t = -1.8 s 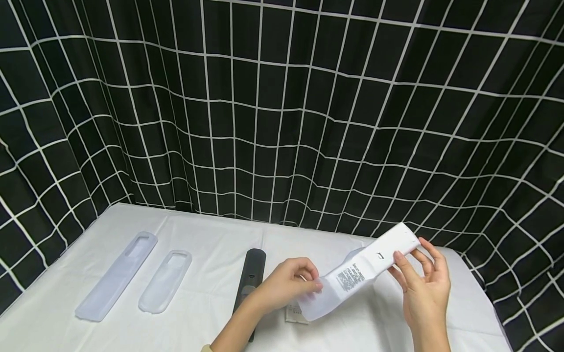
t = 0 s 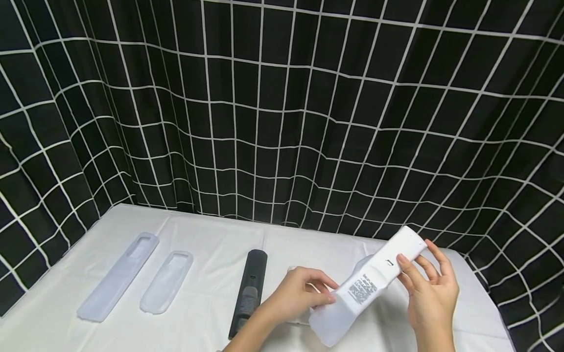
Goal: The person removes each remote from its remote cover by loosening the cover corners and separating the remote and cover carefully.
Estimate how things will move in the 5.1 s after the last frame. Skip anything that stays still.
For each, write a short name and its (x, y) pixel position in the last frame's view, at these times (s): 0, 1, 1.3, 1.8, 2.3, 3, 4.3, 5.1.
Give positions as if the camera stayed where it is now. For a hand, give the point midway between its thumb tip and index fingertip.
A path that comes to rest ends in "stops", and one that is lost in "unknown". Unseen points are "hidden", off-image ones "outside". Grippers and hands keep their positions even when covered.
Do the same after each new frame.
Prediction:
long white remote with QR label: (381, 269) (383, 267) (384, 267) (388, 266) (398, 265) stops
translucent silicone remote cover: (344, 304) (341, 300) (340, 300) (340, 300) (338, 301) (338, 303) (336, 308) (323, 301)
left hand: (343, 284) (339, 280) (338, 280) (337, 282) (335, 282) (338, 282) (340, 284) (332, 278)
right hand: (411, 241) (415, 241) (416, 241) (419, 242) (427, 243) stops

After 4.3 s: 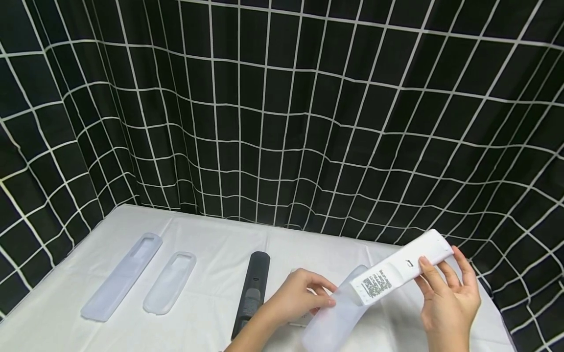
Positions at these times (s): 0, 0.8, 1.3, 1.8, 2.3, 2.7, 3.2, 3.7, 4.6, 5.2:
long white remote with QR label: (401, 268) (403, 268) (393, 273) (382, 282) (370, 289) (361, 294) (355, 299) (350, 304) (348, 307) (345, 307)
translucent silicone remote cover: (339, 311) (326, 304) (322, 296) (314, 286) (299, 273) (289, 269) (267, 267) (248, 272) (224, 279) (216, 284)
left hand: (344, 287) (335, 281) (331, 274) (323, 264) (308, 250) (299, 248) (280, 246) (263, 250) (241, 256) (235, 261)
right hand: (431, 244) (433, 244) (421, 244) (406, 244) (390, 249) (380, 252) (372, 256) (366, 261) (360, 265) (357, 267)

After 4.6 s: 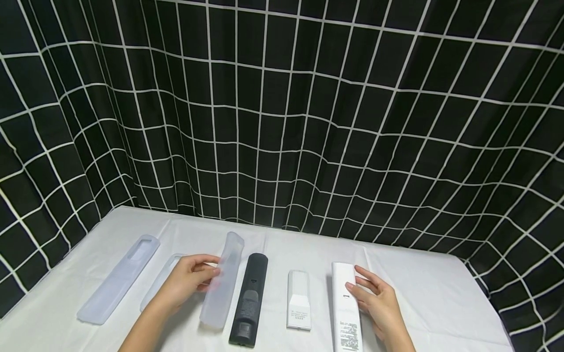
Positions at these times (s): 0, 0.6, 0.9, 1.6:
translucent silicone remote cover: (222, 281) (214, 286) stops
left hand: (239, 258) (232, 262) (230, 266) (225, 268)

